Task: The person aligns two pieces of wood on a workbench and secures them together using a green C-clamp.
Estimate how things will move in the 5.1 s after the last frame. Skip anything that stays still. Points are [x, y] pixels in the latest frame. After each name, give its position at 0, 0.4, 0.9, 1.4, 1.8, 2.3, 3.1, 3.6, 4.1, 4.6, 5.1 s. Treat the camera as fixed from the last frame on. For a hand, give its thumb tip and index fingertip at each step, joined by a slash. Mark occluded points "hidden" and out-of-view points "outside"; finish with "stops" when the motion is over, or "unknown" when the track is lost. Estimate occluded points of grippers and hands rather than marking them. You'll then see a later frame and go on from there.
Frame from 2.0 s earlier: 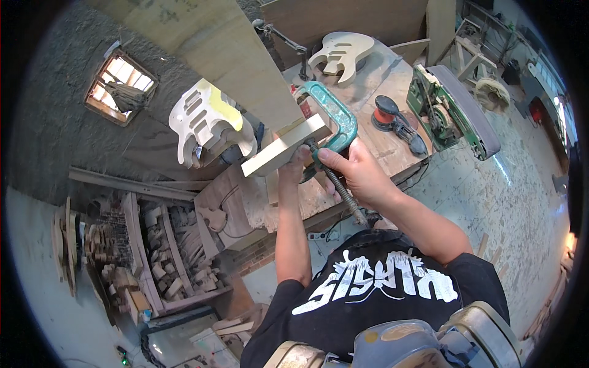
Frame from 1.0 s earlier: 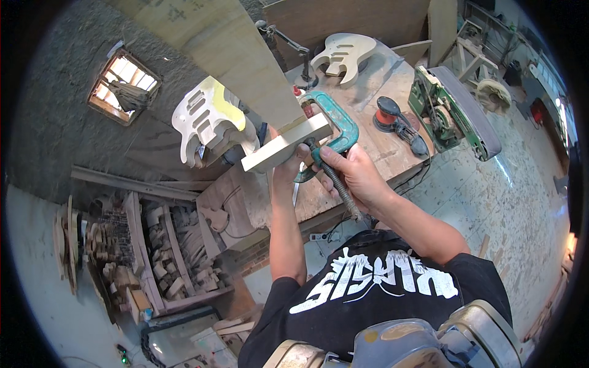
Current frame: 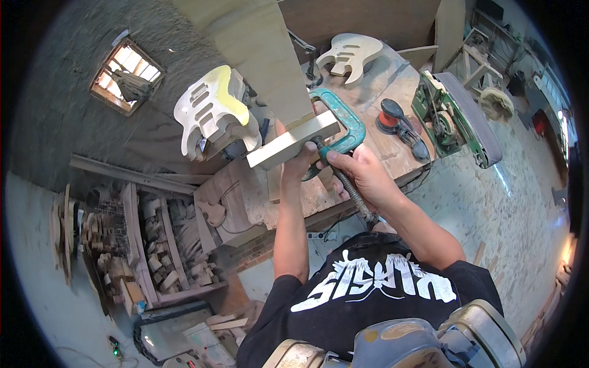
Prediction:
green C-clamp: [348, 118] [347, 118] [345, 114] [344, 115] [345, 113] [346, 116] [337, 118] [333, 117] [333, 116] [340, 112] [345, 109]
short pale wood block: [293, 141] [292, 143] [292, 142] [292, 141] [293, 141] [293, 143] [287, 148] [286, 151] [286, 149] [295, 144] [304, 146]
long wide pale wooden plank: [262, 55] [261, 55] [254, 52] [246, 48] [248, 49] [246, 48] [235, 59] [237, 64] [245, 66] [272, 60] [294, 60]
narrow brown wooden plank: hidden hidden hidden hidden hidden hidden hidden hidden hidden [243, 77] [259, 80]
second green C-clamp: [311, 172] [311, 173] [313, 172] hidden hidden hidden [315, 169] [314, 171] [314, 170] [269, 160] [270, 170]
left hand: [313, 148]/[299, 108] [314, 143]/[304, 111] [309, 138]/[294, 112] [308, 141]/[283, 115] [309, 142]/[281, 116] [310, 140]/[280, 117] [306, 143]/[272, 122] [309, 152]/[258, 125] [315, 154]/[265, 123] [331, 146]/[272, 118] [343, 143]/[275, 119]
right hand: [332, 151]/[326, 150] [330, 152]/[328, 150] [328, 153]/[325, 148] [329, 152]/[325, 155] [329, 153]/[324, 151] [335, 161]/[329, 161] [357, 187]/[345, 185] [357, 192]/[345, 179] [363, 174]/[350, 169] [384, 162]/[380, 140] [409, 142]/[397, 139]

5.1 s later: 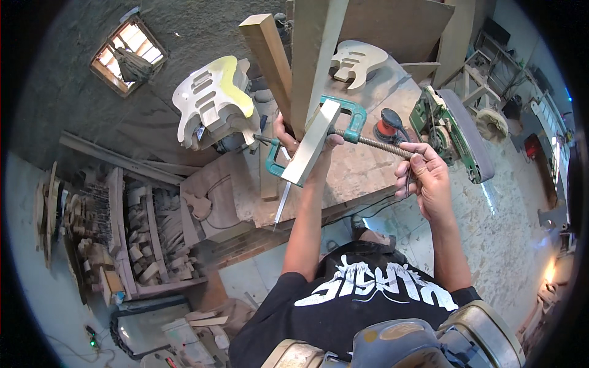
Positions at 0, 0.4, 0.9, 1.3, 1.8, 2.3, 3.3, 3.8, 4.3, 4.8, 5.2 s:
green C-clamp: [356, 112] [356, 110] [338, 113] [337, 103] [345, 101] [339, 101] [340, 104] [336, 96] [344, 95] [352, 98] [336, 92]
short pale wood block: [311, 144] [317, 143] [300, 154] [307, 142] [315, 137] [301, 145] [311, 148] [314, 139] [332, 138] [346, 138] [321, 131]
long wide pale wooden plank: [313, 57] [321, 61] [269, 65] [291, 65] [311, 56] [271, 61] [296, 66] [302, 60] [321, 57] [340, 58] [302, 58]
narrow brown wooden plank: [274, 72] [281, 77] [236, 96] [256, 90] [270, 84] [244, 89] [254, 96] [261, 91] [283, 85] [300, 81] [267, 93]
second green C-clamp: [273, 164] [314, 184] [311, 183] [303, 185] [306, 182] [314, 179] [301, 186] [305, 183] [313, 181] [320, 180] [313, 180]
left hand: [351, 145]/[284, 114] [281, 140]/[274, 113] [272, 115]/[280, 109] [275, 107]/[283, 105] [284, 103]/[293, 101] [278, 107]/[282, 102] [272, 112]/[284, 105] [272, 110]/[282, 101] [276, 109]/[289, 104] [286, 109]/[294, 110] [271, 109]/[283, 102]
right hand: [415, 151]/[403, 146] [419, 141]/[406, 137] [405, 138]/[395, 121] [403, 162]/[401, 143] [402, 154]/[406, 133] [400, 136]/[395, 110] [390, 145]/[404, 127] [388, 106]/[389, 106] [387, 106]/[394, 90] [398, 105]/[402, 96] [384, 106]/[386, 95]

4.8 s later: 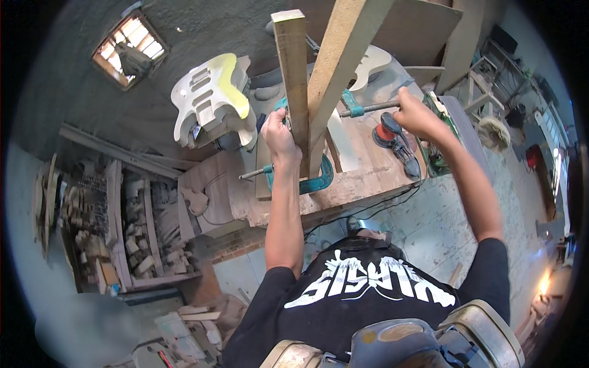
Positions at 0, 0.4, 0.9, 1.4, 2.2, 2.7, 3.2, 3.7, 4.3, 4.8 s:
green C-clamp: [350, 101] [331, 96] [308, 100] [313, 101] [321, 127] [323, 124] [329, 109] [326, 92] [328, 92] [333, 88]
short pale wood block: [341, 143] [315, 135] [277, 144] [274, 149] [267, 169] [281, 176] [295, 153] [312, 125] [318, 122] [327, 119]
long wide pale wooden plank: [338, 60] [299, 60] [227, 72] [208, 63] [139, 102] [133, 120] [235, 67] [289, 63] [298, 64] [310, 66]
narrow brown wooden plank: [295, 83] [262, 94] [211, 104] [196, 99] hidden hidden [208, 98] [264, 95] [271, 94] [285, 93]
second green C-clamp: [313, 184] [305, 184] [294, 185] [298, 183] [287, 193] [299, 196] [278, 192] [292, 184] [293, 185] [298, 182]
left hand: [281, 111]/[289, 112] [265, 111]/[277, 105] [245, 120]/[253, 111] [250, 120]/[257, 112] [245, 126]/[255, 119] [268, 115]/[262, 132] [276, 102]/[268, 108] [277, 95]/[280, 99] [281, 94]/[282, 97] [280, 89]/[288, 98]
right hand: [396, 111]/[401, 101] [381, 112]/[384, 100] [383, 135]/[379, 117] [371, 149]/[377, 116] [358, 180]/[367, 168] [371, 161]/[372, 149] [379, 115]/[375, 120] [369, 87]/[364, 97] [380, 87]/[375, 94] [381, 82]/[377, 90]

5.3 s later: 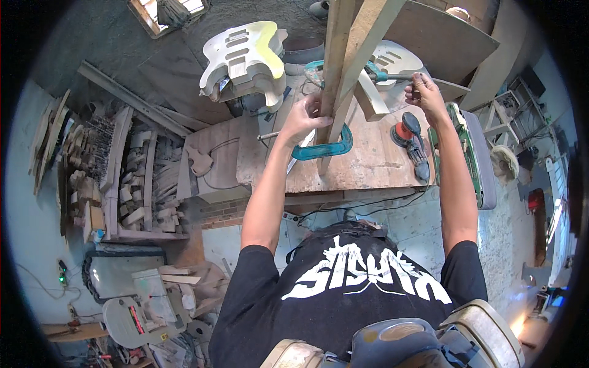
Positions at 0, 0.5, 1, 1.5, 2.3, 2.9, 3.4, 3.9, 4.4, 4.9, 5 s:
green C-clamp: [373, 70] [379, 65] [367, 60] [364, 60] [363, 63] [358, 68] [360, 77] [353, 82] [361, 81] [358, 81] [357, 82]
short pale wood block: [370, 94] [374, 82] [355, 73] [349, 72] [347, 77] [329, 78] [317, 89] [300, 98] stops
long wide pale wooden plank: [361, 53] [365, 45] [343, 44] [339, 40] [339, 39] [327, 26] [315, 17] [262, 22] [227, 1] [258, 25] [252, 27]
narrow brown wooden plank: [334, 64] [340, 58] [324, 53] [319, 51] [316, 53] [302, 26] [290, 30] hidden hidden hidden hidden
second green C-clamp: [323, 150] [332, 139] [328, 132] [327, 133] [316, 138] [314, 136] [308, 138] [305, 145] [307, 145] stops
left hand: [332, 120]/[327, 94] [341, 107]/[327, 90] [329, 104]/[323, 95] [323, 97]/[319, 94] [299, 83]/[293, 80] [310, 25]/[319, 40] [288, 32]/[309, 46] [257, 49]/[288, 55] [252, 57]/[289, 65] [252, 59]/[292, 67] [252, 61]/[292, 70]
right hand: [414, 72]/[408, 80] [416, 71]/[411, 79] [408, 64]/[405, 74] [405, 63]/[402, 74] [401, 75]/[402, 63] [403, 98]/[405, 78] [403, 111]/[398, 108] [384, 138]/[389, 124] [384, 139]/[387, 126] [397, 135]/[380, 133] [395, 137]/[377, 134]

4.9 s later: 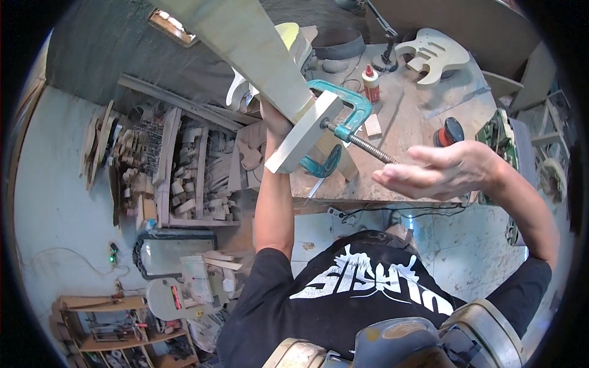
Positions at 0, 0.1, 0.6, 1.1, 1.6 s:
short pale wood block: [304, 132] [303, 134] [301, 143] [312, 144] [310, 136]
long wide pale wooden plank: [253, 51] [247, 55] [251, 66] [262, 66] [256, 66]
left hand: [253, 89]/[300, 88] [254, 91]/[301, 91] [260, 99]/[303, 89] [275, 97]/[310, 99] [264, 97]/[302, 96]
right hand: [407, 171]/[381, 172] [403, 175]/[380, 172] [396, 185]/[393, 181] [397, 195]/[397, 191] [398, 172]/[408, 167]

